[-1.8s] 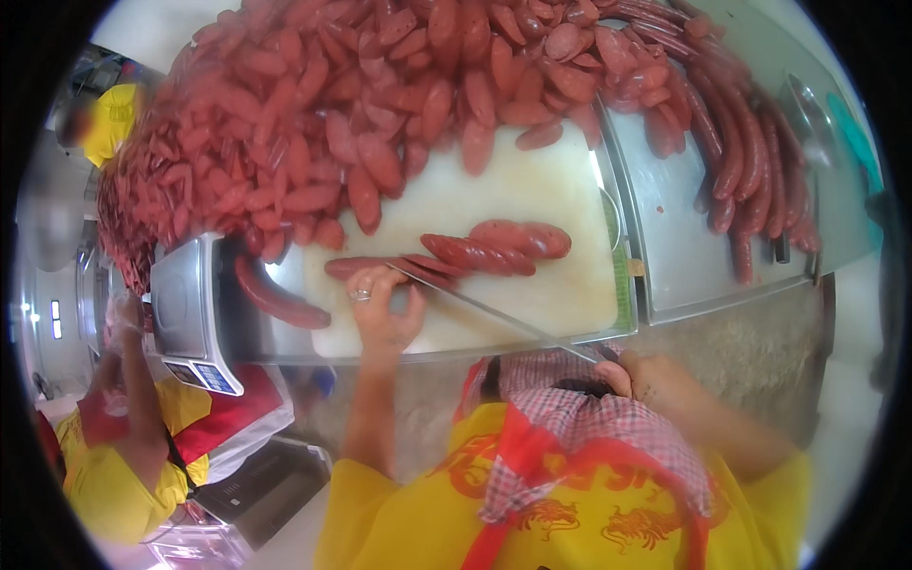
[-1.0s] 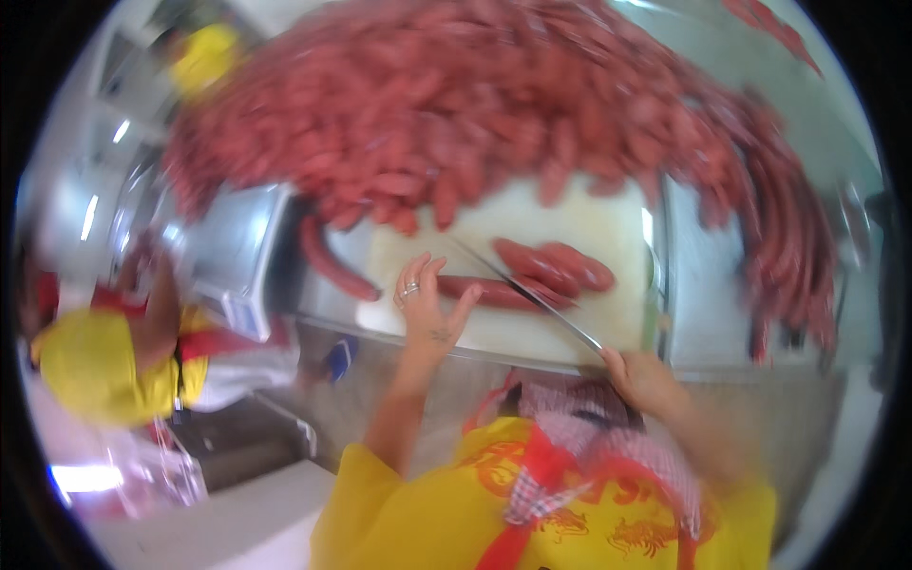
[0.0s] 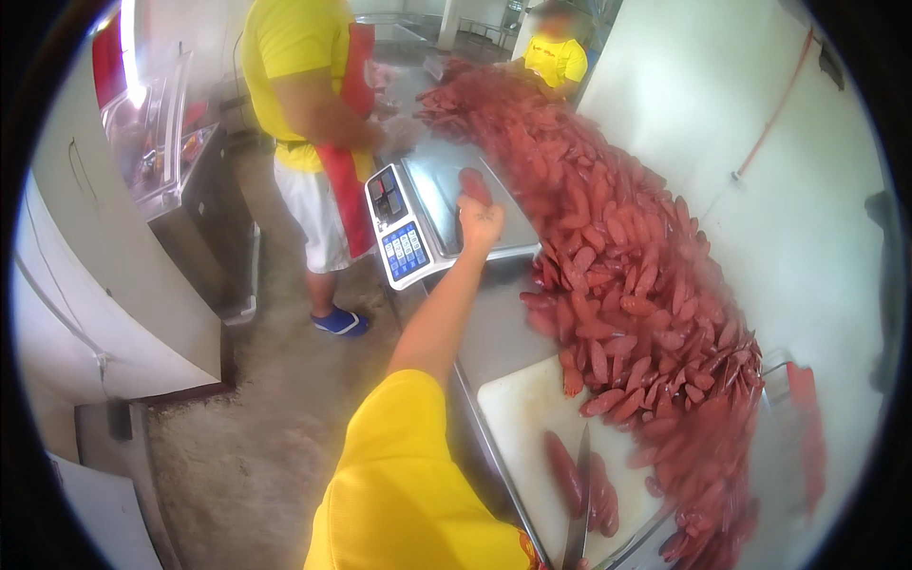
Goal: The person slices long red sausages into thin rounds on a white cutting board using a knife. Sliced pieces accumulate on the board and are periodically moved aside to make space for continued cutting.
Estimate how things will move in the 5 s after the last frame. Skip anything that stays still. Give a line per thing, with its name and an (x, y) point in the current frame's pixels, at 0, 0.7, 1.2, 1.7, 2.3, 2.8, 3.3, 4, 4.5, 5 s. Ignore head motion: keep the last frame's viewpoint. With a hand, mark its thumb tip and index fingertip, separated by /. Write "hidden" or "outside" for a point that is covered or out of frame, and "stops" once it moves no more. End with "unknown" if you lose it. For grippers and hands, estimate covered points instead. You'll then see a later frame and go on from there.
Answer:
long kitchen knife: (580, 506) (582, 499) (581, 502) (591, 501) outside hidden hidden outside (563, 536) (563, 525)
curved red sausage: (475, 194) (464, 192) (464, 183) (464, 188) (654, 317) hidden outside stops
left hand: (498, 205)/(472, 200) (522, 192)/(493, 164) (489, 202)/(467, 173) (476, 208)/(447, 192) (623, 343)/(624, 330) unknown
right hand: (587, 524)/(563, 552) (589, 509)/(567, 538) (587, 511)/(566, 539) (590, 528)/(567, 553) outside unknown

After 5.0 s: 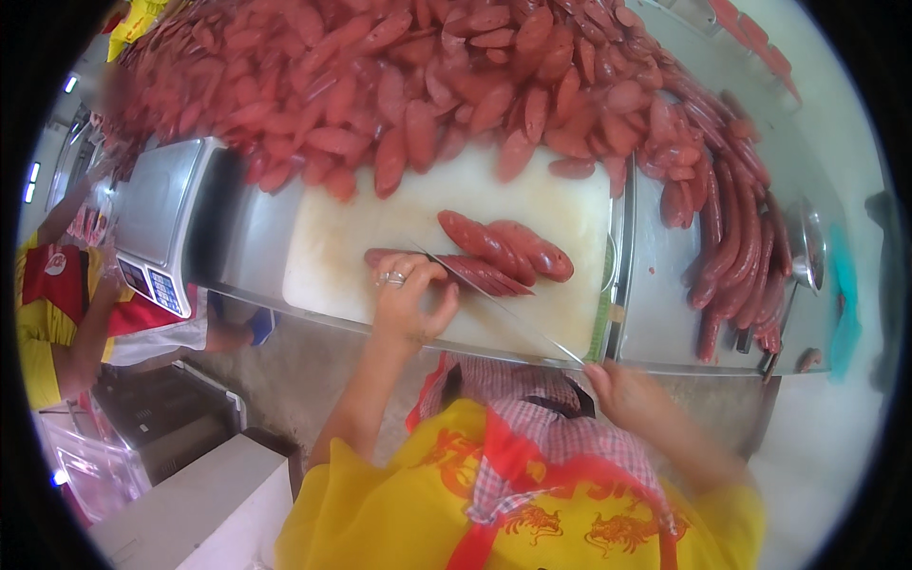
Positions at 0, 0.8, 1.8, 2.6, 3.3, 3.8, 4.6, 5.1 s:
long kitchen knife: (510, 313) (442, 272) (485, 317) (604, 298) (670, 243) (769, 285) (768, 278) (572, 292)
partly cut red sausage: (420, 265) (420, 264) (402, 263) (428, 250) (647, 126) hidden hidden hidden
bunch of sausage slices: (507, 249) (507, 249) (507, 249) (507, 249) (673, 146) hidden hidden hidden
long red sausage: hidden hidden hidden hidden hidden hidden (724, 131) (427, 274)
left hand: (445, 287)/(440, 277) (433, 288)/(427, 279) (401, 278)/(396, 265) (407, 238)/(398, 219) (654, 139)/(614, 97) (698, 198)/(706, 193) (702, 130)/(737, 125) (418, 298)/(399, 250)
right hand: (584, 367)/(599, 383) (500, 328)/(509, 316) (570, 378)/(582, 382) (641, 357)/(621, 408) (695, 280)/(669, 338) (768, 340)/(736, 366) (754, 365)/(715, 379) (625, 363)/(610, 394)

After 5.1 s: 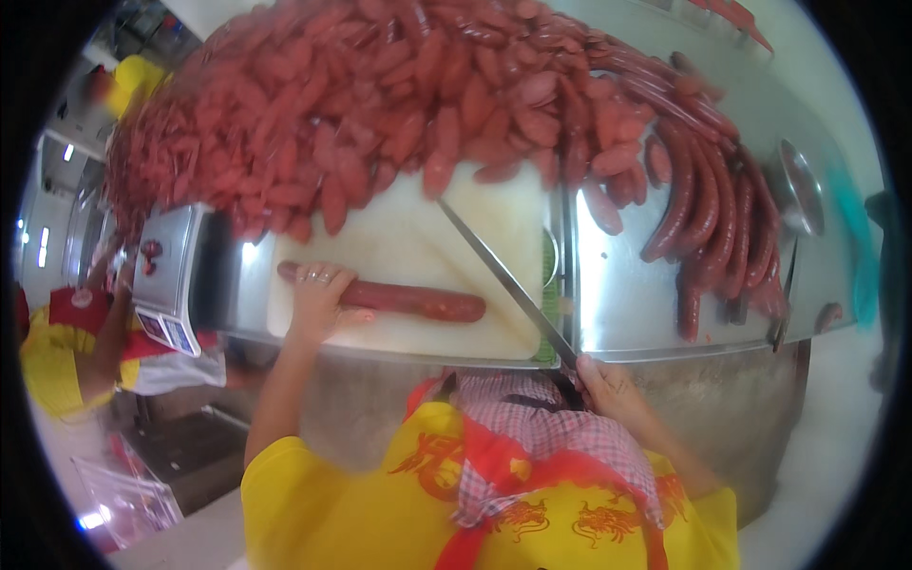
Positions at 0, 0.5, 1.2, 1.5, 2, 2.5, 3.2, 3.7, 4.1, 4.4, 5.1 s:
long kitchen knife: (517, 292) (516, 301) (475, 300) (478, 305) (441, 285) (454, 307) (419, 289) (467, 327) (423, 307) (422, 311) (396, 302)
long red sausage: (382, 295) (381, 284) (383, 286) (372, 283) (368, 284) (359, 283) (345, 282) (337, 281) (334, 284) (328, 281) (320, 280)
left hand: (376, 317)/(355, 278) (440, 300)/(423, 286) (440, 307)/(431, 301) (437, 308)/(429, 297) (429, 313)/(424, 300) (424, 314)/(419, 301) (411, 312)/(406, 302) (403, 311)/(395, 298) (381, 308)/(374, 298) (385, 308)/(377, 297) (371, 309)/(365, 297)
right hand: (581, 354)/(579, 390) (583, 364)/(590, 386) (540, 347)/(559, 358) (574, 373)/(581, 382) (503, 339)/(521, 351) (512, 364)/(532, 373) (479, 342)/(497, 351) (540, 388)/(559, 401) (499, 374)/(519, 375) (483, 360)/(506, 372) (444, 341)/(470, 348)

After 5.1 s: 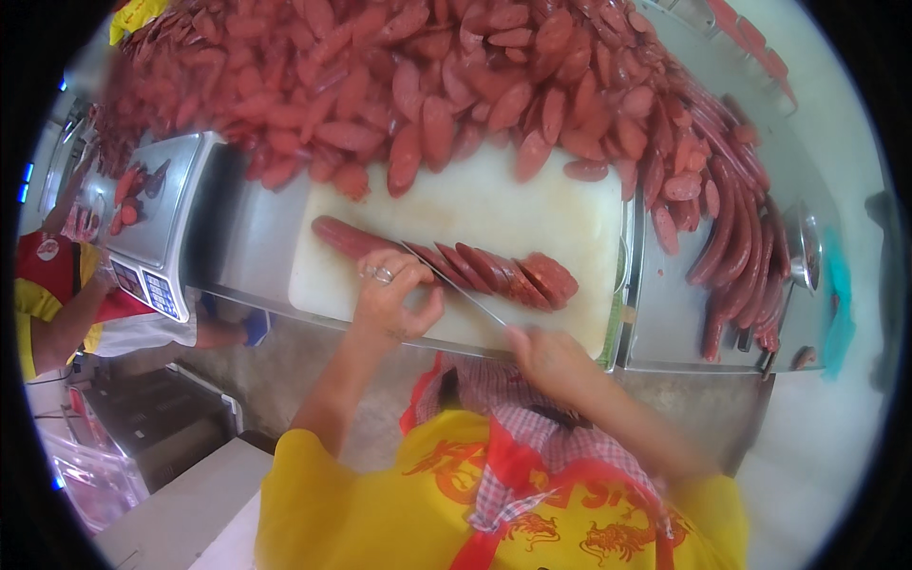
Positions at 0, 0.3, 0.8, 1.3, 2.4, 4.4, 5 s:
long kitchen knife: (453, 285) (466, 297) (486, 321) (418, 264) (542, 355) (466, 317) (431, 279)
long red sausage: (370, 248) (366, 247) (362, 246) (377, 251) (450, 282) (413, 283) (411, 273)
left hand: (428, 290)/(428, 277) (408, 280)/(402, 268) (412, 287)/(407, 269) (374, 259)/(351, 220) (470, 313)/(472, 302) (424, 305)/(424, 292) (423, 293)/(422, 282)
right hand: (510, 336)/(526, 344) (550, 367)/(557, 370) (577, 397)/(593, 409) (483, 315)/(503, 341) (623, 419)/(627, 427) (539, 380)/(551, 380) (494, 328)/(513, 351)

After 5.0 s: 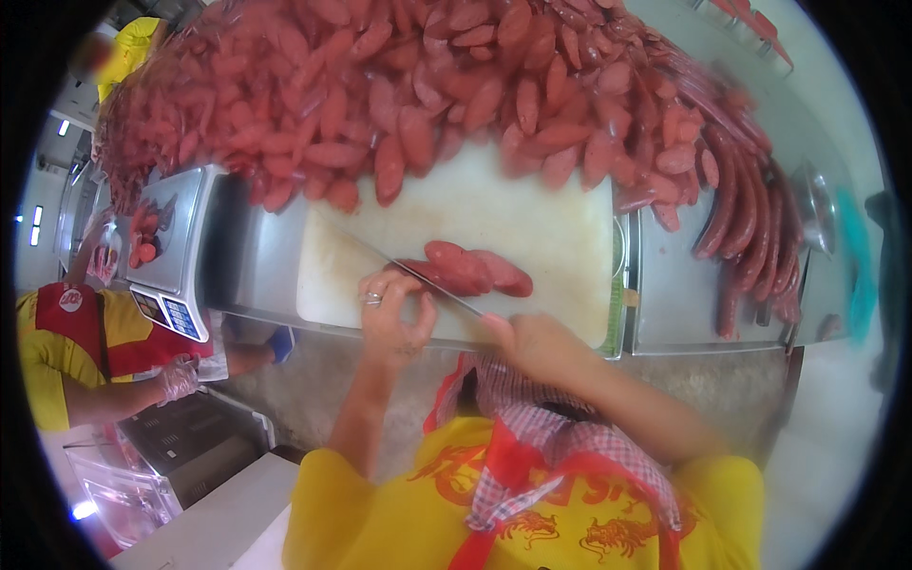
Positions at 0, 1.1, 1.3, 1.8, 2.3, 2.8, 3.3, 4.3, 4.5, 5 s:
long kitchen knife: (428, 281) (703, 162) (742, 246) (773, 268) (772, 261) (737, 208) (641, 194) (554, 278) (576, 295) (486, 257)
small bunch of sausage slices: (477, 271) (609, 12) hidden hidden hidden hidden hidden hidden hidden hidden
long red sausage: hidden hidden hidden (687, 65) (711, 89) (442, 176) (420, 275) (436, 263) (437, 259) (429, 259)
left hand: (420, 295)/(416, 284) outside (643, 28)/(636, 11) (692, 52)/(686, 51) (724, 82)/(717, 84) (504, 180)/(477, 175) (483, 304)/(478, 269) (498, 289)/(507, 273) (500, 290)/(512, 279) (494, 293)/(502, 281)
right hand: (491, 323)/(517, 345) (729, 242)/(697, 296) (753, 313)/(719, 353) (775, 338)/(740, 357) (769, 336)/(731, 352) (745, 309)/(702, 340) (683, 299)/(646, 345) (640, 335)/(645, 346) (674, 342)/(683, 352) (574, 293)/(585, 305)

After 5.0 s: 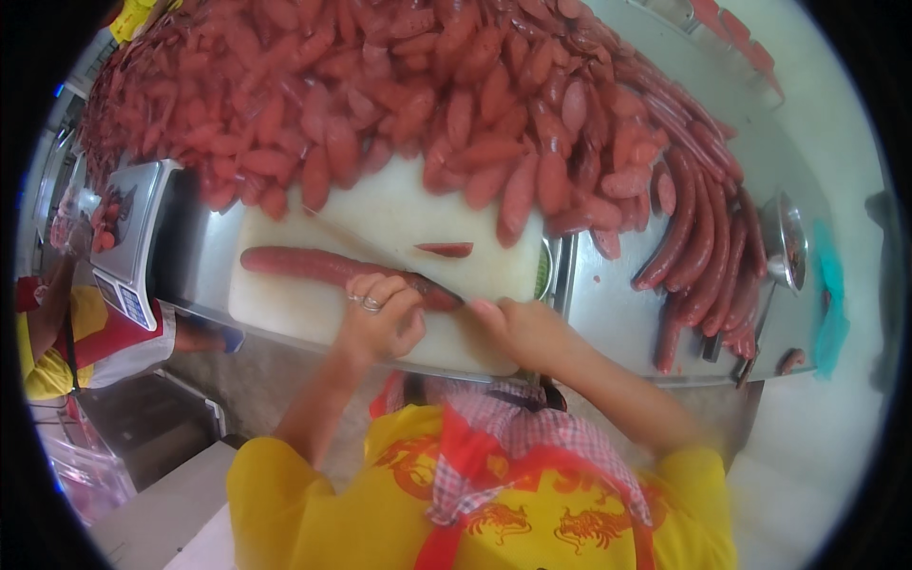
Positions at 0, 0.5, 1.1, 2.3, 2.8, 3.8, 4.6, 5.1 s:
long kitchen knife: (406, 272) (450, 307) (464, 328) (437, 328) (403, 306) (366, 293) (314, 263) (320, 279)
long red sausage: (351, 271) (337, 268) (324, 267) (299, 264) (294, 264) (287, 265) (279, 264) (272, 265)
left hand: (411, 309)/(415, 299) (412, 310)/(414, 299) (400, 303)/(396, 291) (364, 296)/(359, 286) (352, 295)/(343, 280) (334, 295)/(326, 280) (309, 292)/(301, 277) (304, 292)/(293, 279)
right hand: (492, 317)/(508, 327) (510, 356)/(530, 363) (528, 383)/(546, 393) (517, 396)/(537, 400) (489, 379)/(507, 380) (405, 333)/(430, 341) (377, 326)/(394, 317) (378, 331)/(409, 340)

